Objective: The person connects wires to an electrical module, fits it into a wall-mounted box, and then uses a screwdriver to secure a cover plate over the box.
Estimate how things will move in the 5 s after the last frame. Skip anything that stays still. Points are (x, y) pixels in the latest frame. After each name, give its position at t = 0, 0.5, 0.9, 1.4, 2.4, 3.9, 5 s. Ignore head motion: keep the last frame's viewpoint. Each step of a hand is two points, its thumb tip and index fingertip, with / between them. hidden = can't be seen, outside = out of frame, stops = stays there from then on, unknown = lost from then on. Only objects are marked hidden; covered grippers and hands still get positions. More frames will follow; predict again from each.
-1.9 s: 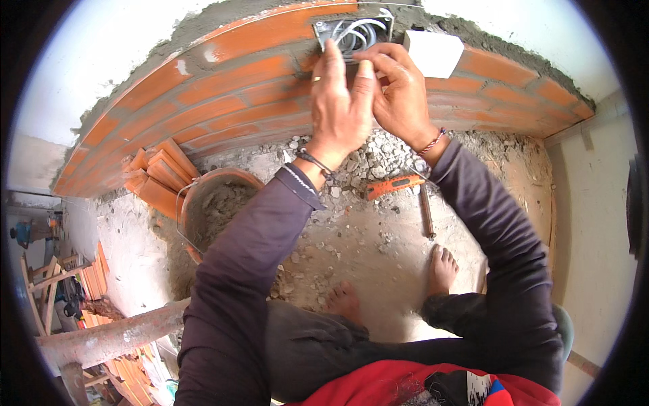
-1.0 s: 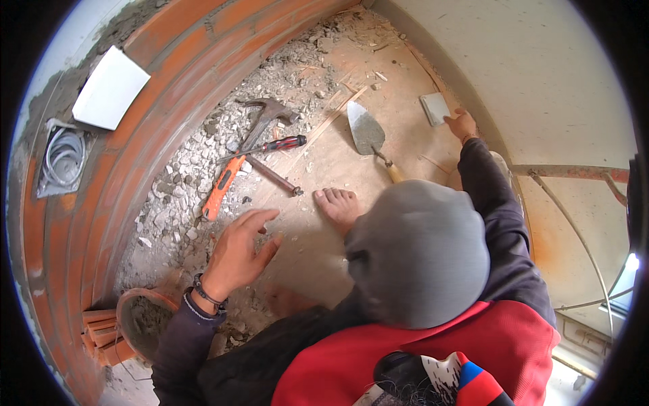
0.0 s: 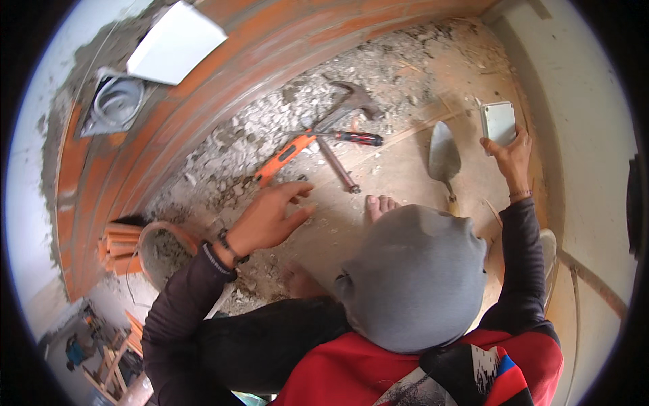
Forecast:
white square cover plate: (498, 124) (290, 116) (242, 141) (234, 158) (151, 105) (123, 92) (134, 96)
left hand: (311, 212)/(307, 189) (281, 149)/(270, 147) (216, 163)/(212, 159) (200, 182)/(198, 172) (131, 109)/(165, 111) (96, 96)/(131, 106) (94, 115)/(127, 96)
right hand: (486, 140)/(517, 127) (297, 154)/(316, 79) (281, 137)/(268, 112) (278, 148)/(265, 123) (139, 88)/(120, 93) (131, 68)/(112, 61) (190, 87)/(186, 82)

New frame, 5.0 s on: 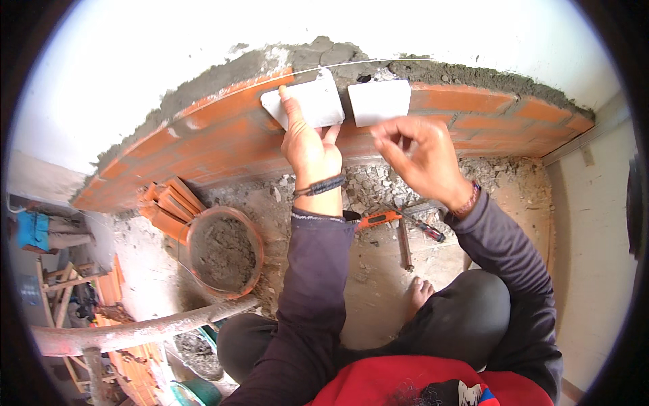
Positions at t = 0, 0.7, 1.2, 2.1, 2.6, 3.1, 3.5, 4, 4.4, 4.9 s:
white square cover plate: (304, 104) (290, 119) (291, 121) (301, 113) (313, 102) (323, 104) (305, 106) (315, 104) stops
screwdriver with black and red handle: (422, 226) (413, 229) (419, 232) (427, 210) (432, 159) (394, 166) (380, 158) (393, 158) (388, 156) (380, 153)
left hand: (280, 92)/(294, 98) (270, 106)/(284, 129) (274, 108)/(282, 134) (280, 102)/(289, 109) (297, 88)/(304, 102) (302, 85)/(314, 117) (291, 85)/(304, 107) (297, 85)/(309, 108) (297, 86)/(307, 124) (296, 84)/(305, 109)
right hand: (383, 142)/(379, 136) (424, 239)/(424, 227) (428, 243)/(423, 228) (430, 235)/(433, 222) (455, 215)/(457, 180) (403, 214)/(411, 186) (387, 206)/(396, 178) (398, 208)/(409, 181) (395, 205)/(405, 178) (389, 201)/(399, 172)

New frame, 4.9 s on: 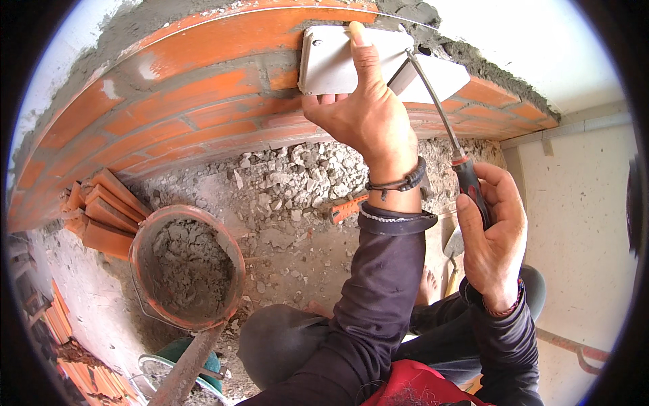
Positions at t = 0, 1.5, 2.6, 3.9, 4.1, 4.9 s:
white square cover plate: (354, 60) (369, 62) (337, 59) (351, 50) stops
screwdriver with black and red handle: (453, 142) (473, 141) (433, 136) (444, 138) stops
left hand: (361, 28)/(320, 66) (407, 53)/(362, 71) (344, 38)/(310, 57) (361, 30)/(302, 77) stops
right hand: (462, 196)/(473, 166) (489, 169)/(469, 164) (454, 161)/(435, 163) (463, 162)/(443, 166) stops

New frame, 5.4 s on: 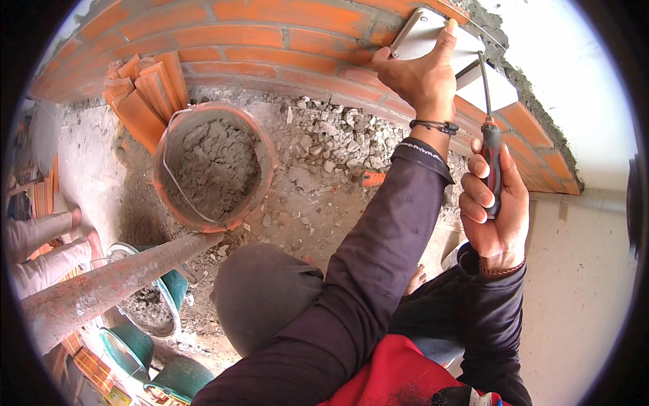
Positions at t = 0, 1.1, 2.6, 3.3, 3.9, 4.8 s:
screwdriver with black and red handle: (490, 129) (448, 109) (426, 99) (419, 89) (418, 94) (432, 146)
left hand: (448, 29)/(389, 47) (441, 38)/(388, 50) (424, 40)/(384, 47) (417, 42)/(384, 46) (401, 55)/(379, 51) (365, 49)/(368, 46)
right hand: (503, 148)/(477, 144) (453, 137)/(447, 129) (439, 113)/(410, 119) (432, 91)/(406, 82) (429, 101)/(403, 96) (431, 159)/(410, 159)

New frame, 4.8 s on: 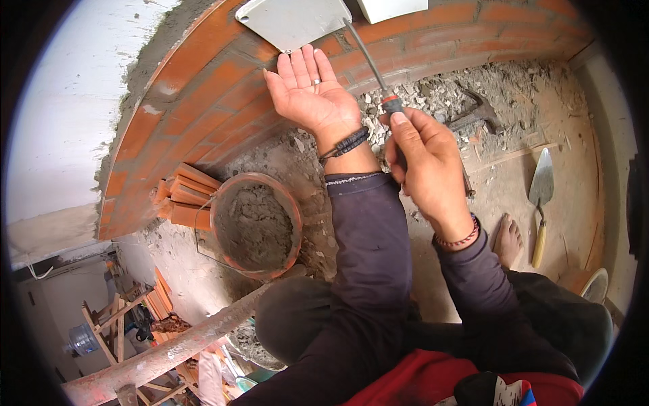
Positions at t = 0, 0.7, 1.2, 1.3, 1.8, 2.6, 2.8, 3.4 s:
screwdriver with black and red handle: (388, 98) (394, 96) (395, 96) (395, 96) (394, 95) (412, 81) (421, 73) (396, 87)
left hand: (262, 74)/(283, 56) (265, 73)/(278, 57) (268, 73)/(280, 58) (268, 73)/(280, 57) (267, 73)/(280, 57) (282, 68)/(292, 50) (296, 56)/(303, 41) (281, 62)/(292, 50)
right hand: (395, 114)/(380, 128) (397, 112)/(394, 121) (397, 113)/(395, 121) (397, 113)/(397, 120) (393, 121)/(405, 105) (418, 94)/(415, 99) (433, 93)/(429, 94) (412, 102)/(399, 102)

